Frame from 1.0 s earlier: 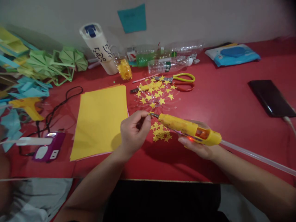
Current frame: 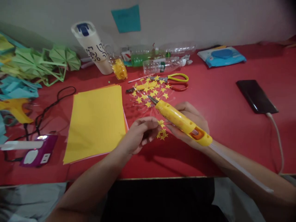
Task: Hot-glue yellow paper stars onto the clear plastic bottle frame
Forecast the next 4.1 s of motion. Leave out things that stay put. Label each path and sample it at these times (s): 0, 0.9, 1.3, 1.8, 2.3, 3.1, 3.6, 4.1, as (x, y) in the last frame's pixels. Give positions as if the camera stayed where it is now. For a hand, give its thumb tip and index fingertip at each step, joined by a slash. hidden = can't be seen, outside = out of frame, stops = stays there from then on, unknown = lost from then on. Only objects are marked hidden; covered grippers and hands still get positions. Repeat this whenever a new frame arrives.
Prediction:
yellow hot glue gun: (182, 122) (173, 113) (170, 116) (170, 113) (169, 112) (185, 110) (206, 96) (198, 90)
yellow paper star: (161, 123) (160, 117) (159, 114) hidden hidden (159, 113) stops
left hand: (158, 123)/(156, 130) (156, 119)/(156, 118) (155, 117)/(157, 117) (155, 116)/(158, 117) (158, 117)/(159, 116) (155, 114)/(155, 110) (154, 122)/(155, 124) (127, 97)/(125, 97)
right hand: (169, 121)/(169, 122) (162, 115)/(165, 115) (164, 112)/(165, 115) (162, 111)/(166, 115) (162, 111)/(165, 113) (171, 110)/(172, 111) (184, 101)/(185, 107) (181, 97)/(181, 96)

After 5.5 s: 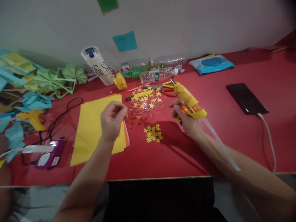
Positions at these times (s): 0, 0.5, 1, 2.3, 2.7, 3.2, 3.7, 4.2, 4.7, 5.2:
yellow hot glue gun: (188, 101) (188, 100) (183, 103) (188, 108) (186, 109) (185, 110) (184, 109) (184, 110) (174, 122) (172, 124)
yellow paper star: hidden hidden hidden hidden hidden hidden hidden hidden (163, 127) (156, 122)
left hand: (127, 109)/(126, 111) (156, 130)/(154, 132) (159, 134)/(158, 135) (155, 126)/(155, 127) (156, 125)/(158, 125) (159, 129)/(157, 131) (157, 128)/(159, 126) (159, 128)/(160, 130) (166, 128)/(163, 127) (168, 131)/(163, 131)
right hand: (174, 105)/(173, 110) (173, 105)/(173, 109) (170, 107)/(172, 111) (174, 112)/(176, 116) (172, 113)/(175, 117) (171, 114)/(174, 118) (172, 113)/(175, 117) (171, 114)/(174, 118) (164, 126)/(170, 129) (164, 128)/(172, 131)

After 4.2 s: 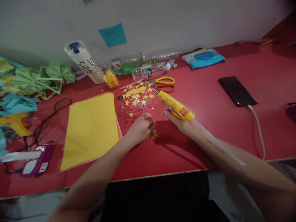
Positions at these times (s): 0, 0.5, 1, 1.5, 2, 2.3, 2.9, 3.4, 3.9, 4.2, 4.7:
yellow hot glue gun: (176, 106) (167, 119) (165, 121) (176, 117) (169, 123) (168, 123) (168, 123) (171, 120) (164, 121) (162, 110) (148, 112)
yellow paper star: hidden (157, 125) (149, 120) (141, 114) (140, 113) (140, 113) (141, 113) (141, 114) (152, 125) (154, 114) hidden
left hand: (153, 125)/(154, 127) (159, 126)/(156, 124) (161, 128)/(157, 128) (138, 117)/(139, 120) (134, 117)/(136, 120) (135, 117)/(137, 121) (135, 117)/(137, 121) (136, 118)/(137, 121) (148, 127)/(142, 133) (137, 119)/(135, 119) (137, 115)/(138, 113)
right hand: (163, 110)/(168, 114) (157, 124)/(164, 125) (157, 125)/(165, 127) (159, 125)/(165, 127) (156, 130)/(165, 134) (155, 130)/(166, 133) (155, 131)/(167, 132) (158, 125)/(162, 127) (150, 123)/(152, 124) (150, 114)/(153, 117) (139, 113)/(145, 115)

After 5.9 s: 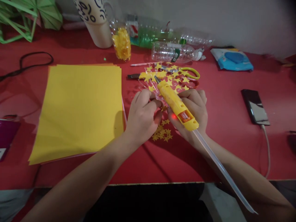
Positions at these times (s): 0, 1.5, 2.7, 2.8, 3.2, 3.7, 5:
yellow hot glue gun: (178, 105) (174, 107) (241, 102) (241, 103) (231, 108) (228, 109) (205, 120)
left hand: (163, 108)/(163, 107) (160, 109)/(161, 108) (165, 126)/(163, 124) (163, 123)/(161, 119) (162, 125)/(159, 125) (163, 125)/(157, 123) (183, 124)/(180, 123)
right hand: (166, 108)/(171, 110) (172, 103)/(173, 109) (216, 102)/(213, 105) (216, 106)/(214, 110) (208, 110)/(212, 114) (206, 111)/(211, 114) (193, 125)/(197, 126)

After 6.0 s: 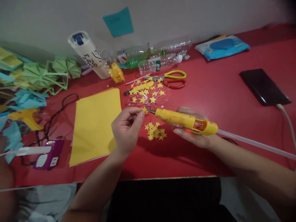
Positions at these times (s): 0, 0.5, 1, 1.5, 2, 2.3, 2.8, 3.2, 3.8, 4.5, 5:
yellow hot glue gun: (185, 121) (183, 122) (183, 123) (183, 123) (183, 122) (183, 123) (183, 123) (184, 121) (185, 123) (183, 110) (169, 113)
yellow paper star: (145, 110) (145, 111) (146, 110) (145, 110) (145, 110) (145, 110) (145, 110) (145, 112) (166, 126) (165, 114) (155, 114)
left hand: (142, 113)/(143, 114) (143, 114)/(145, 115) (143, 113)/(145, 115) (143, 113)/(145, 115) (142, 113)/(145, 116) (143, 113)/(145, 115) (143, 113)/(145, 115) (142, 114)/(144, 116) (164, 127)/(160, 131) (151, 117)/(150, 114) (154, 114)/(151, 110)
right hand: (170, 129)/(177, 133) (167, 129)/(182, 133) (166, 129)/(180, 133) (166, 130)/(180, 133) (166, 130)/(180, 134) (166, 131)/(180, 134) (167, 130)/(180, 134) (168, 128)/(180, 131) (167, 124)/(168, 125) (166, 113)/(170, 116) (156, 113)/(162, 116)

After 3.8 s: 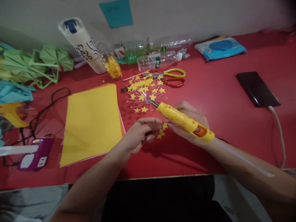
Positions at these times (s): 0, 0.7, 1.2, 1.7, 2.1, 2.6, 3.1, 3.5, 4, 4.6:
yellow hot glue gun: (185, 121) (184, 109) (169, 111) (169, 110) (165, 107) (164, 107) (165, 109) (164, 108) (168, 116) (167, 118)
yellow paper star: (165, 125) (165, 112) (155, 112) (154, 112) (153, 111) (153, 112) (151, 112) (150, 112) (149, 112) (147, 113)
left hand: (164, 126)/(159, 130) (150, 115)/(149, 112) (152, 112)/(150, 108) (151, 110)/(151, 108) (148, 110)/(152, 109) (149, 109)/(151, 110) (150, 111)/(151, 111) stops
right hand: (166, 122)/(168, 124) (166, 111)/(170, 115) (156, 111)/(162, 114) (158, 110)/(160, 114) (156, 109)/(160, 113) (154, 110)/(160, 113) (158, 107)/(159, 111) (155, 108)/(159, 111) (158, 113)/(159, 116) (157, 114)/(156, 115)

